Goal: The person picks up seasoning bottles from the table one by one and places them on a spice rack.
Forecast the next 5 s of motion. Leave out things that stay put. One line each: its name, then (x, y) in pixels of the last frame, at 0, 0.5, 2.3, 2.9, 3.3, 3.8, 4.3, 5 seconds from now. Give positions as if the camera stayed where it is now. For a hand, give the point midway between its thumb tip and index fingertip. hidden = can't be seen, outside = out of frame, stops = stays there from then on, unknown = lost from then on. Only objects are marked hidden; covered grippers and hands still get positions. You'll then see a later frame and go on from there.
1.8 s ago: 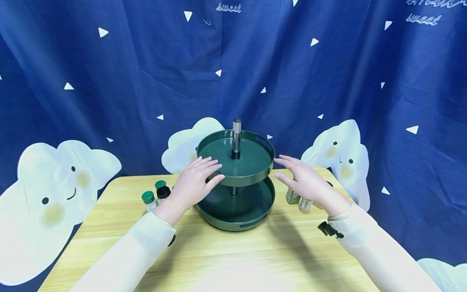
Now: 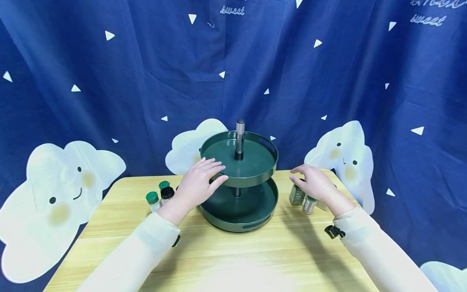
right hand: (290, 175) (292, 177) (294, 182) (294, 183) stops

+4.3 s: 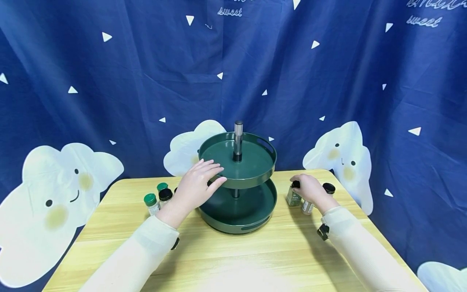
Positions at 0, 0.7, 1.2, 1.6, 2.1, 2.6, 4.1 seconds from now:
square jar of green herbs with black lid: (294, 194) (294, 195) (292, 196) (291, 194) (292, 194) (291, 192) (293, 170)
right hand: (291, 185) (291, 187) (289, 187) (288, 186) (288, 185) (288, 183) (289, 159)

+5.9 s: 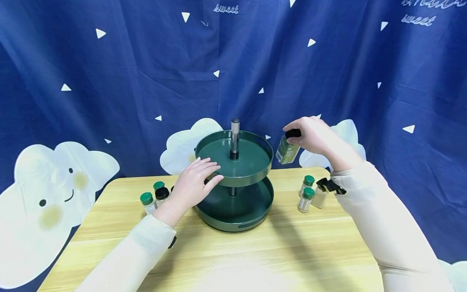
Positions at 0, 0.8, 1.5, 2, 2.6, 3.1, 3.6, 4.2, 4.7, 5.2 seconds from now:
square jar of green herbs with black lid: (288, 147) (278, 138) (265, 135) (257, 136) (251, 140) (248, 142) stops
right hand: (286, 135) (275, 126) (261, 123) (254, 125) (247, 129) (244, 132) (242, 134) (239, 134) stops

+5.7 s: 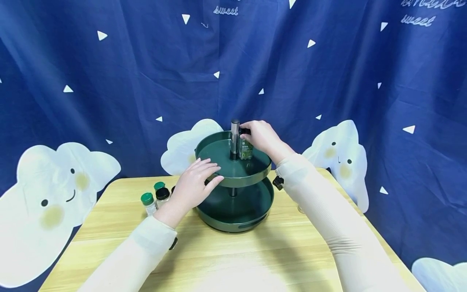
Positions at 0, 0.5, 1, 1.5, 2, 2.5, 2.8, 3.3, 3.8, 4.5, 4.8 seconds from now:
right hand: (238, 131) (237, 131) (238, 131) (240, 130) (245, 133) (249, 135) (250, 138) (256, 144) (262, 149) (268, 154) (271, 156)

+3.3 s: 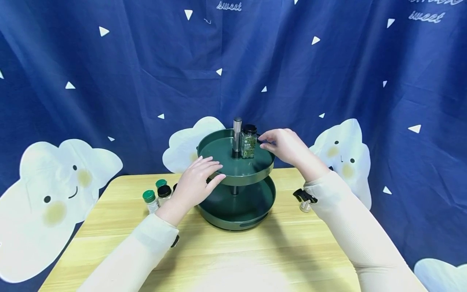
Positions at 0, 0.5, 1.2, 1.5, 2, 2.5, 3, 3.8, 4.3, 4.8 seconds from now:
right hand: (258, 143) (264, 148) (271, 153) (274, 155) (281, 158) (288, 163) (297, 170) (310, 178) (315, 181) (317, 182)

